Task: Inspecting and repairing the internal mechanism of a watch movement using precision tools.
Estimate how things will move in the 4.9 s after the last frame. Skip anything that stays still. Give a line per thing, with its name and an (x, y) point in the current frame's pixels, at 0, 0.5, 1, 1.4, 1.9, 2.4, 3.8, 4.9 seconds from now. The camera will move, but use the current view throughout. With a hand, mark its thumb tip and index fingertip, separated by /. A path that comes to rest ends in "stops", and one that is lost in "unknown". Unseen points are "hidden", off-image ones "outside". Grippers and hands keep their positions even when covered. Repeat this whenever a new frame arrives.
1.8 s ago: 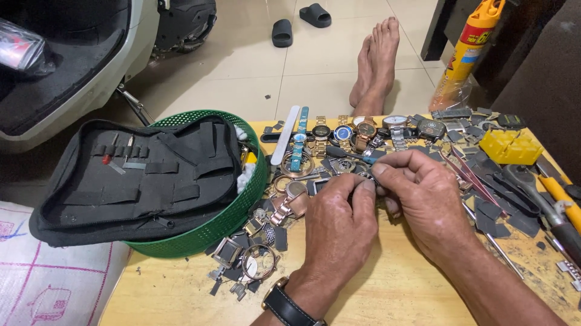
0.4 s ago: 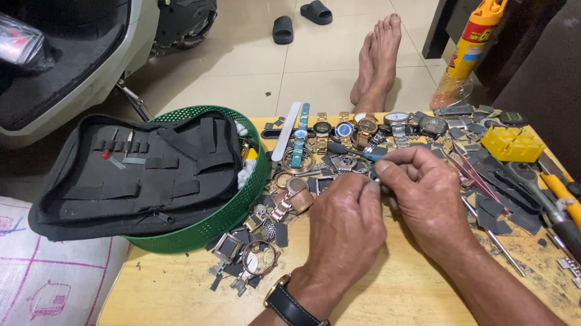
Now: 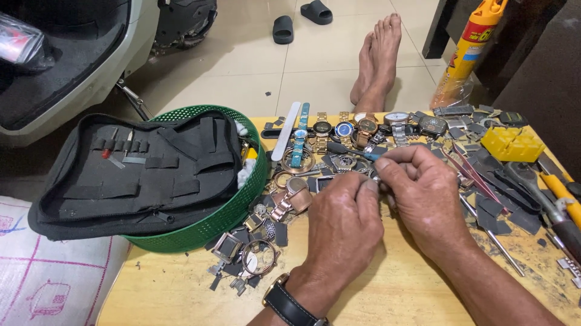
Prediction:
silver metal watch case: (375, 178) (377, 178) (370, 178) (369, 174) (368, 177) (370, 172) (368, 173) (363, 175)
left hand: (370, 186)/(376, 201) (371, 186)/(381, 193) (366, 184)/(376, 185) (366, 181)/(376, 187) (362, 183)/(374, 193) (370, 184)/(378, 190) (364, 181)/(374, 188) (362, 183)/(370, 194)
right hand: (381, 169)/(381, 160) (384, 167)/(385, 162) (382, 171)/(382, 153) (380, 168)/(369, 165) (379, 169)/(368, 168) (378, 161)/(375, 164) (377, 169)/(374, 161) (377, 175)/(377, 169)

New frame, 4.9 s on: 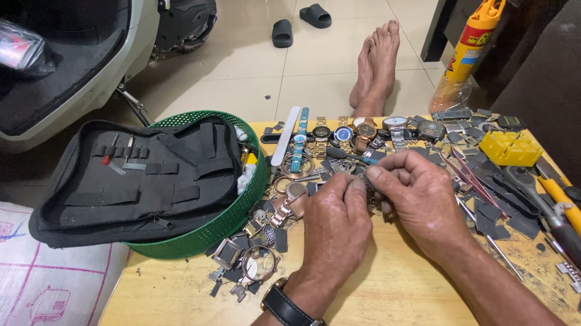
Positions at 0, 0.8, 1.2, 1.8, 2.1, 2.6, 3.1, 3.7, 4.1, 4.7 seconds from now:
silver metal watch case: (362, 177) (371, 178) (371, 174) (372, 181) (371, 181) (361, 178) (374, 184) (372, 182) (362, 177) (368, 178)
small dark sandpaper piece: (367, 174) (377, 170) (379, 169) (374, 171) (372, 171) (364, 172) (376, 176) (376, 173) (363, 171) (372, 176)
left hand: (361, 186)/(369, 196) (363, 186)/(373, 190) (370, 190)/(379, 187) (367, 190)/(376, 197) (367, 188)/(375, 200) (364, 189)/(370, 205) (367, 191)/(374, 202) (367, 189)/(373, 205) (363, 187)/(372, 199) (363, 185)/(372, 196)
right hand: (376, 177)/(376, 171) (386, 168)/(379, 159) (387, 167)/(383, 157) (382, 176)/(383, 160) (381, 176)/(384, 157) (372, 189)/(373, 170) (384, 180)/(383, 170) (385, 178)/(380, 168) (375, 185)/(370, 169) (381, 183)/(374, 176)

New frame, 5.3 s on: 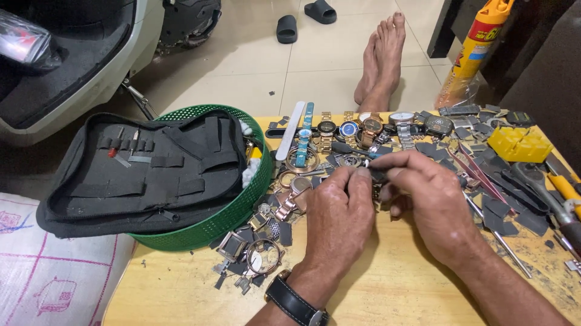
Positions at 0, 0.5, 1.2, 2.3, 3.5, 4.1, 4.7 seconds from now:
silver metal watch case: (365, 167) (374, 175) (370, 176) (378, 179) (377, 175) (379, 179) (372, 178)
left hand: (363, 176)/(372, 189) (368, 186)/(378, 186) (366, 186)/(374, 193) (374, 191)/(378, 200) (373, 185)/(381, 195) (371, 191)/(380, 189) (365, 187)/(374, 186)
right hand: (396, 176)/(374, 168) (383, 176)/(384, 166) (378, 179)/(378, 172) (381, 173)/(383, 166) (390, 170)/(388, 161) (386, 170)/(386, 164) (385, 174)/(383, 167)

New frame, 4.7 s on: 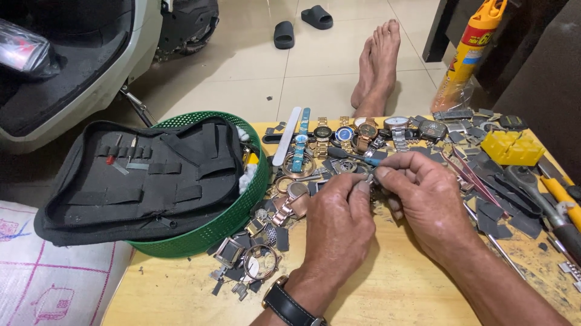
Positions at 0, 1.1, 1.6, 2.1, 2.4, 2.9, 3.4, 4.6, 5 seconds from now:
silver metal watch case: (370, 179) (368, 177) (371, 179) (370, 179) (377, 181) (370, 177) (368, 176) (361, 170) (369, 178)
small dark sandpaper piece: (375, 174) (373, 172) (375, 171) (375, 173) (379, 170) (375, 169) (373, 172) (369, 167) (365, 167)
right hand: (382, 175)/(381, 169) (380, 172)/(379, 165) (381, 172)/(381, 164) (382, 175)/(381, 167) (386, 170)/(385, 162) (382, 169)/(377, 154) (381, 173)/(364, 168) (377, 168)/(374, 171) (378, 172)/(373, 155)

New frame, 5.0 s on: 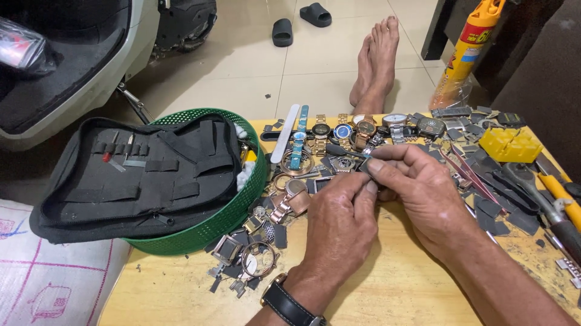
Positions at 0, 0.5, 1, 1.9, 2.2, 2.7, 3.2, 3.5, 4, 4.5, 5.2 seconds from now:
silver metal watch case: (369, 177) (369, 171) (379, 174) (380, 175) (384, 177) (378, 175) (372, 171) (375, 174) (382, 172) (387, 177) (383, 177)
small dark sandpaper piece: (365, 166) (375, 170) (382, 162) (383, 165) (388, 162) (381, 166) (377, 170) (379, 166) (389, 164) (388, 167) (384, 169)
left hand: (373, 188)/(380, 189) (371, 187)/(380, 186) (381, 191)/(390, 192) (382, 192)/(389, 193) (384, 197)/(392, 196) (378, 192)/(384, 190) (374, 190)/(381, 187) (378, 193)/(384, 194) (382, 191)/(386, 195) (385, 192)/(384, 204) (380, 191)/(379, 205)
right hand: (378, 171)/(373, 154) (381, 171)/(375, 155) (387, 160)/(386, 153) (394, 163)/(386, 151) (398, 158)/(392, 150) (389, 163)/(380, 154) (388, 169)/(386, 146) (392, 164)/(389, 152) (399, 161)/(388, 152) (397, 164)/(387, 154) (392, 166)/(385, 162)

